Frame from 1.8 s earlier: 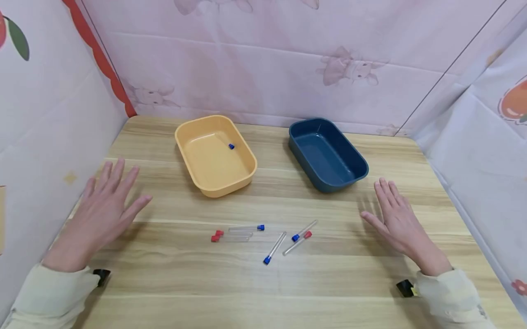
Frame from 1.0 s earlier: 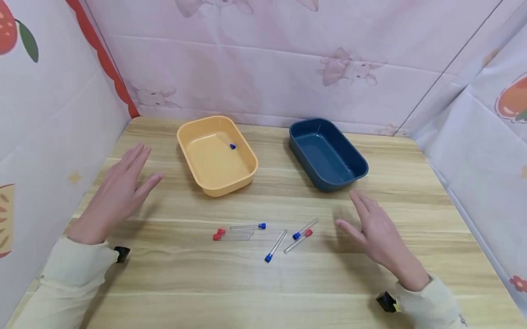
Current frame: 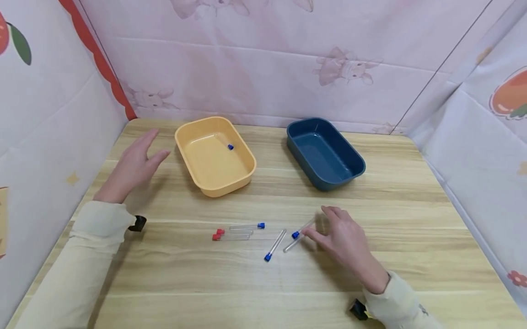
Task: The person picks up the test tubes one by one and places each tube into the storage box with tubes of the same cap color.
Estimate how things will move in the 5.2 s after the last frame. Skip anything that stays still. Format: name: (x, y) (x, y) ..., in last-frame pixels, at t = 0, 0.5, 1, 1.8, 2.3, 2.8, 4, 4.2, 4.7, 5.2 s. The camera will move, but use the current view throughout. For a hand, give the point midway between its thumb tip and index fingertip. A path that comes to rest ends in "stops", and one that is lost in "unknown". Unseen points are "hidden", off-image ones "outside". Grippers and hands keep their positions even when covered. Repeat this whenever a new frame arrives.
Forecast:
yellow plastic storage box: (216, 157) (216, 157) (216, 157) (214, 158) (211, 160) (210, 161) (209, 168) (210, 169) (213, 172) (214, 171)
clear test tube with blue cap: (304, 228) (304, 228) (303, 229) (303, 229) (303, 228) (306, 225) (313, 210) (311, 207) (306, 202) (303, 198)
left hand: (160, 139) (167, 130) (173, 128) (174, 132) (168, 134) (166, 139) (166, 160) (168, 164) (170, 171) (175, 169)
right hand: (310, 219) (304, 223) (300, 231) (298, 234) (298, 233) (301, 228) (305, 210) (304, 206) (299, 202) (297, 198)

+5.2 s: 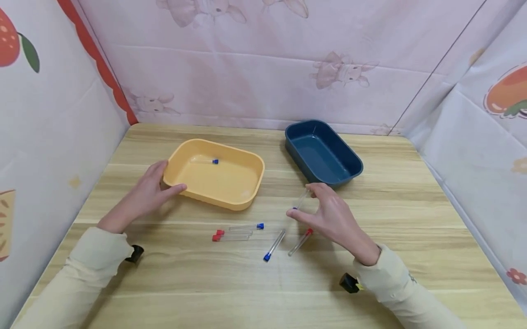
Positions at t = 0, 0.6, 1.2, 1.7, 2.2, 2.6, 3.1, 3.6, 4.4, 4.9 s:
yellow plastic storage box: (214, 174) (215, 174) (218, 174) (221, 176) stops
clear test tube with blue cap: (301, 199) (298, 198) (287, 187) (265, 172) (239, 163) (226, 166) (217, 177) (217, 182) stops
left hand: (177, 172) (180, 167) (183, 171) (184, 174) (186, 176) stops
right hand: (295, 199) (291, 197) (279, 187) (257, 174) (230, 168) (217, 168) (210, 179) (208, 179) (230, 157) (262, 164)

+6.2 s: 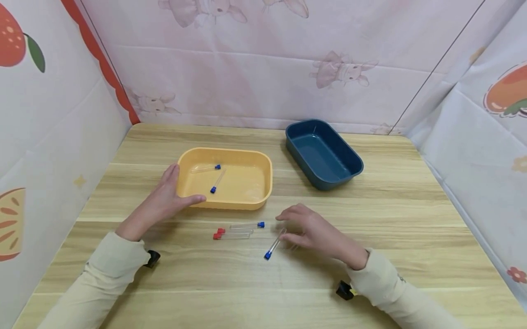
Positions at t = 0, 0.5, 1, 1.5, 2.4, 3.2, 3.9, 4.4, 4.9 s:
clear test tube with blue cap: (275, 244) (275, 244) (274, 244) (278, 241) (285, 222) (286, 212) stops
right hand: (274, 229) (268, 242) (269, 245) (272, 242) (281, 222) (280, 213) (279, 207) (278, 208) (277, 212)

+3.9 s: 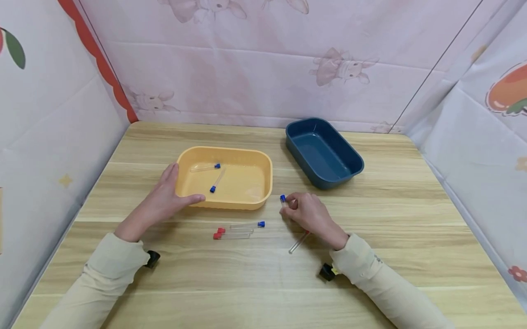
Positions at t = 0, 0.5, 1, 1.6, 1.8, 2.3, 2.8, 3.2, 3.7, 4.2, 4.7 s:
clear test tube with blue cap: (285, 209) (282, 210) (284, 211) (283, 210) (285, 204) (274, 180) (257, 165) (246, 159) (237, 163) (231, 170) (231, 171)
right hand: (279, 206) (278, 208) (277, 211) (278, 211) (279, 205) (268, 184) (251, 168) (241, 161) (231, 164) (228, 173) (227, 175)

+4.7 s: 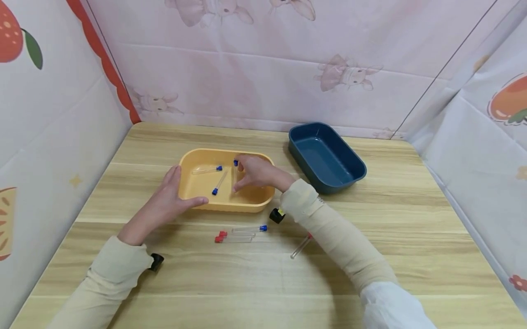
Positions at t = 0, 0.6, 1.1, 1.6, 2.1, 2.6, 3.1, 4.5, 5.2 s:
clear test tube with blue cap: (249, 229) (249, 229) (249, 229) (249, 229) (249, 229) (249, 229) (249, 229) (251, 230) (262, 228)
right hand: (230, 178) (231, 173) (240, 165) (257, 162) (267, 178) (275, 200) (269, 219) (258, 228) (270, 227)

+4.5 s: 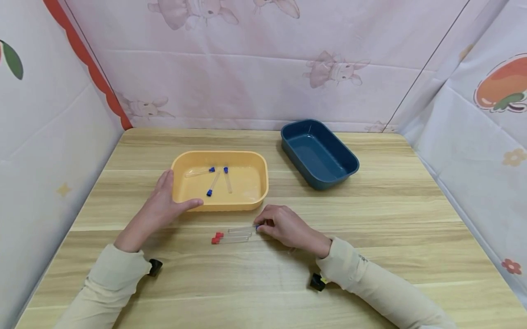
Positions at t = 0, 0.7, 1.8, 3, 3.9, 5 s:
clear test tube with blue cap: (245, 229) (257, 227) (278, 216) (282, 211) (281, 207) (280, 194)
right hand: (252, 227) (264, 226) (282, 222) (275, 215) (276, 210) (274, 195)

